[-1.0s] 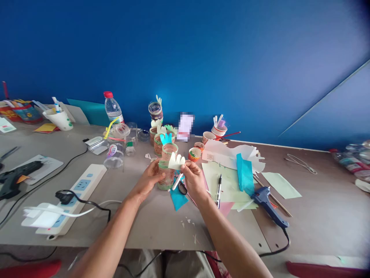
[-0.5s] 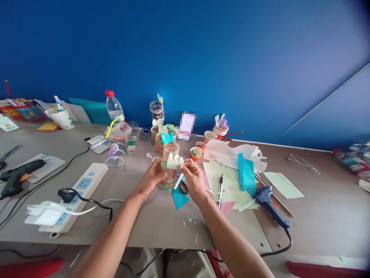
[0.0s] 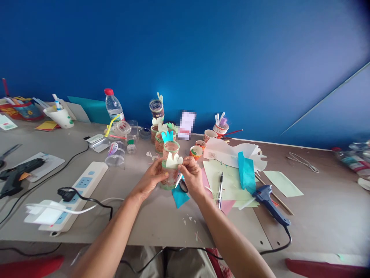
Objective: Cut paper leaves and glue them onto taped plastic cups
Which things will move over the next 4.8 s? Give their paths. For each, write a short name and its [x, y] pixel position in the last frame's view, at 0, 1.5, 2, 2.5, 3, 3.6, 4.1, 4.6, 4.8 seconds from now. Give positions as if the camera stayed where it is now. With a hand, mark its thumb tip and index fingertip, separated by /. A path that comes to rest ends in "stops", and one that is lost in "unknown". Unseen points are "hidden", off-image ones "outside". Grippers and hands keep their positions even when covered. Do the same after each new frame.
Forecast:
pale paper leaf cutout: [174, 161] [171, 160] [171, 161] [171, 161] [171, 161] [173, 162] [174, 160] [180, 157] [181, 156]
left hand: [170, 173]/[169, 157] [169, 171]/[175, 159] [168, 168]/[174, 161] [167, 168]/[173, 161] [167, 168]/[173, 161] [169, 169]/[173, 160] [167, 168]/[172, 159] [163, 163]/[169, 159] [164, 165]/[171, 160]
right hand: [179, 165]/[181, 168] [176, 166]/[175, 163] [176, 167]/[175, 164] [176, 167]/[175, 164] [177, 167]/[175, 164] [172, 169]/[173, 162] [177, 165]/[173, 161] [183, 163]/[180, 164] [183, 162]/[179, 162]

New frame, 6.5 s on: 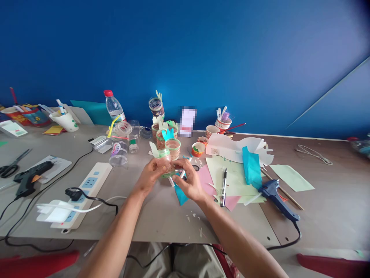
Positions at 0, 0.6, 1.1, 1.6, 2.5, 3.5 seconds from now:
taped plastic cup with pale leaves: [164, 163] [161, 159] [170, 165] [191, 146] [152, 154] [149, 154]
pale paper leaf cutout: [154, 149] [149, 147] [169, 147] [158, 144] [138, 139] [141, 144]
left hand: [167, 166]/[167, 160] [159, 166]/[159, 152] [162, 168]/[165, 151] [156, 160]/[157, 155] [151, 162]/[154, 151] [152, 160]/[147, 153]
right hand: [174, 175]/[171, 164] [175, 174]/[175, 161] [169, 178]/[171, 165] [186, 156]/[191, 147] [166, 165]/[170, 145] [179, 153]/[173, 149]

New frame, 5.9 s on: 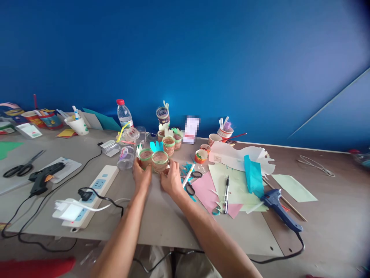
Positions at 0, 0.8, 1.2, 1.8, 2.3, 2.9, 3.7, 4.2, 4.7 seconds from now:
left hand: [149, 164]/[140, 156] [147, 165]/[141, 158] [141, 163]/[137, 159] [137, 165]/[145, 162] [145, 172]/[158, 166] [184, 181]/[184, 181] [186, 182]/[187, 189] [187, 180]/[186, 188] [186, 179]/[184, 187]
right hand: [164, 173]/[166, 159] [170, 169]/[171, 156] [184, 152]/[182, 143] [201, 125]/[194, 121] [191, 178]/[182, 175] [186, 175]/[182, 175] [187, 171]/[183, 174] [187, 171]/[187, 179] [185, 172]/[184, 179]

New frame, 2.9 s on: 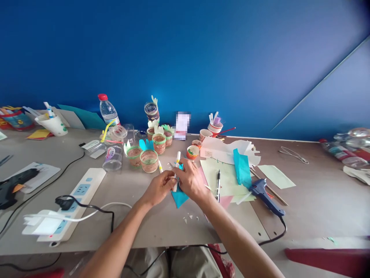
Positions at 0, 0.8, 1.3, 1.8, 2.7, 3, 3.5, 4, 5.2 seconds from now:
white marker with orange band: [176, 168] [183, 179] [180, 182] [177, 184] [178, 184] [177, 182] [185, 179] [172, 181] [180, 180]
left hand: [176, 179]/[177, 179] [179, 180]/[180, 187] [180, 178]/[178, 186] [178, 177]/[176, 185] [174, 174]/[176, 174] [171, 171]/[173, 171] [172, 170]/[176, 173] [170, 169]/[178, 173] [181, 181]/[179, 189]
right hand: [179, 172]/[175, 173] [179, 169]/[175, 172] [179, 169]/[180, 177] [177, 170]/[176, 177] [185, 171]/[181, 165] [182, 183]/[169, 168] [174, 182]/[168, 168] [184, 169]/[183, 169] [188, 162]/[187, 162]

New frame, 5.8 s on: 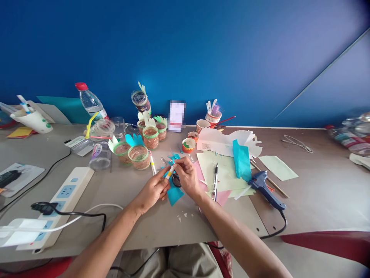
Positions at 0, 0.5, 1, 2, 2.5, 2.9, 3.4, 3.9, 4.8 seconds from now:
white marker with orange band: [166, 178] [163, 179] [154, 163] stops
white marker with yellow band: [153, 165] [153, 165] [153, 165] [154, 171] [159, 193] [164, 194] [163, 194] [165, 189] [158, 188]
left hand: [171, 177]/[173, 166] [164, 168]/[175, 166] [149, 164]/[159, 169] [152, 166]/[155, 165] [159, 169]/[164, 169] [159, 168]/[164, 171] [158, 167]/[161, 172] [162, 167]/[160, 173] [153, 163]/[155, 168]
right hand: [176, 164]/[176, 166] [178, 159]/[177, 159] [183, 159]/[180, 149] [167, 171]/[165, 165] [160, 178]/[160, 184] [161, 176]/[160, 185] [157, 181]/[156, 183] [154, 180]/[161, 190] [151, 186]/[156, 195]

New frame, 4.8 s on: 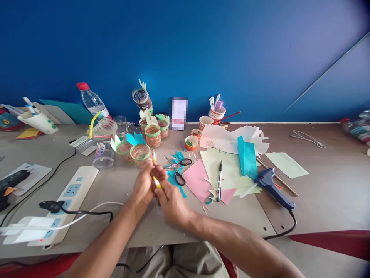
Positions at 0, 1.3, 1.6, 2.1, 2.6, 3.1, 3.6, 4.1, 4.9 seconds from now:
taped plastic cup with pale leaves: [153, 135] [153, 135] [152, 136] [171, 143] [161, 181] [161, 172] stops
white marker with yellow band: [159, 188] [154, 131] [154, 130] [185, 125] [181, 160] [211, 173] [196, 177] [193, 181] [194, 180]
left hand: [155, 161]/[157, 167] [159, 168]/[162, 160] [160, 169]/[164, 162] [154, 165]/[158, 162] unknown
right hand: [154, 185]/[159, 194] [159, 136]/[154, 129] [159, 134]/[156, 134] [182, 134]/[181, 133] [180, 166]/[177, 164] [213, 154]/[205, 149] [193, 170]/[182, 166] [180, 174]/[174, 172] [182, 171]/[176, 170]

